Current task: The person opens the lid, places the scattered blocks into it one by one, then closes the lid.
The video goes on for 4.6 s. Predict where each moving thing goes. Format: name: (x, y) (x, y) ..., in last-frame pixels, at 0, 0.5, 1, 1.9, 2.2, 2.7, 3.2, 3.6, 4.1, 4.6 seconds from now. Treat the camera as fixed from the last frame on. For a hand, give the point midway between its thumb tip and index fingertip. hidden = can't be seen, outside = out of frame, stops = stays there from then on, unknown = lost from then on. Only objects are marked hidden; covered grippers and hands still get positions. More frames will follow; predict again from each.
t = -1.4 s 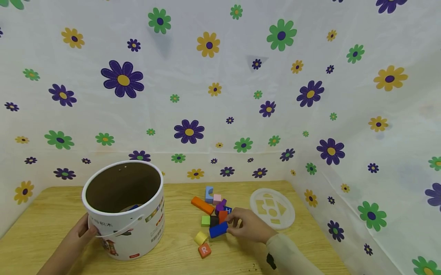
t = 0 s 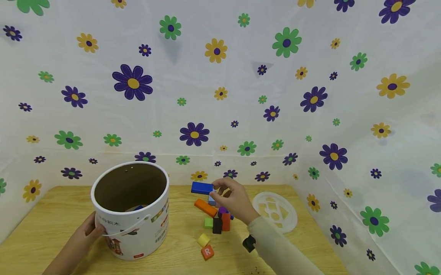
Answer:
long blue rectangular block: (202, 188) (183, 181) (163, 179) hidden hidden hidden hidden hidden hidden hidden
blue cube with letter H: (232, 217) (232, 217) (232, 217) (232, 217) (232, 217) (232, 215) (231, 213) (233, 212) (235, 205) (230, 197)
right hand: (212, 189) (195, 181) (176, 179) (199, 185) (223, 195) (234, 210) (233, 214) (235, 213) (237, 206) (232, 197)

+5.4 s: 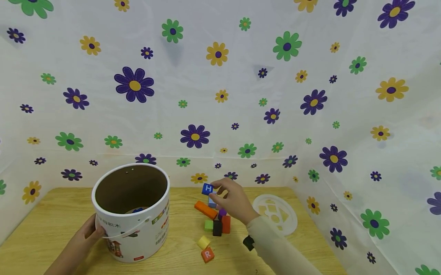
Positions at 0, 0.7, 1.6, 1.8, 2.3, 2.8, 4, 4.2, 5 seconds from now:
blue cube with letter H: (207, 189) (173, 182) hidden hidden hidden hidden hidden hidden hidden
red-orange triangular block: (226, 225) (226, 225) (226, 225) (226, 225) (226, 224) (226, 223) (235, 221) (234, 221) (234, 218)
right hand: (211, 189) (178, 183) (211, 195) (226, 202) (226, 220) (225, 218) (235, 221) (235, 221) (234, 215)

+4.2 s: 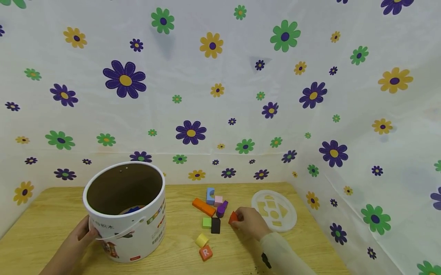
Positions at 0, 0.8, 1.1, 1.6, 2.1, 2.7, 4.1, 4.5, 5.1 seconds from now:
red-orange triangular block: (233, 218) (232, 215) (222, 194) (187, 180) (152, 186) (148, 203) stops
small flat purple block: (225, 205) (225, 205) (225, 205) (225, 205) (225, 205) hidden (227, 211) (228, 210) (218, 198)
right hand: (233, 218) (232, 213) (223, 194) (191, 181) (159, 184) (195, 192) (230, 210) (232, 210) (222, 198)

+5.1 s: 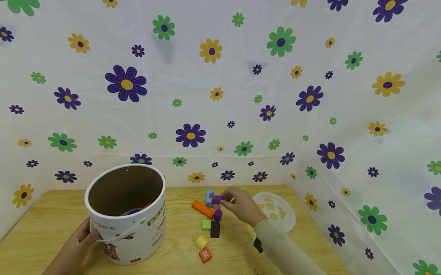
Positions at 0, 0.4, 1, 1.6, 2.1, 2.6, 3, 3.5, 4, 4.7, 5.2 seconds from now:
small flat purple block: (217, 199) (197, 187) (162, 185) hidden hidden hidden hidden hidden hidden hidden hidden
dark brown block: (215, 229) (215, 229) (215, 229) (215, 229) (215, 229) (215, 229) (215, 229) (215, 229) (216, 231) (217, 234) (217, 217)
right hand: (221, 199) (203, 187) (171, 185) (170, 190) (217, 205) (223, 221) (220, 224) (219, 225) (220, 226) (223, 231) (222, 216)

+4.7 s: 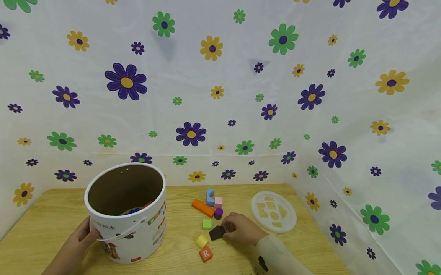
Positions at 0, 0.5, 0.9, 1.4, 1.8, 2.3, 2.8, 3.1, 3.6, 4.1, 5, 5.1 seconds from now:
dark brown block: (217, 233) (217, 216) (200, 195) (176, 183) (158, 186) hidden hidden hidden hidden hidden hidden hidden
right hand: (223, 230) (222, 215) (207, 196) (184, 186) (166, 185) (161, 190) (201, 200) (218, 206) (218, 210) (220, 214) (216, 212) (215, 205)

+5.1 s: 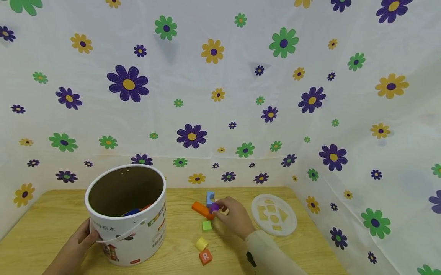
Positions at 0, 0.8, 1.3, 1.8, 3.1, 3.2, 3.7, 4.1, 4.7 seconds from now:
purple cylinder block: (214, 208) (161, 184) hidden hidden hidden hidden hidden hidden hidden
light green cube: (207, 226) (207, 226) (207, 226) (207, 226) (207, 226) (207, 226) (209, 225) (212, 210) (196, 190)
right hand: (215, 207) (167, 184) (174, 196) (214, 214) (212, 225) (211, 226) (213, 224) (216, 209) (201, 190)

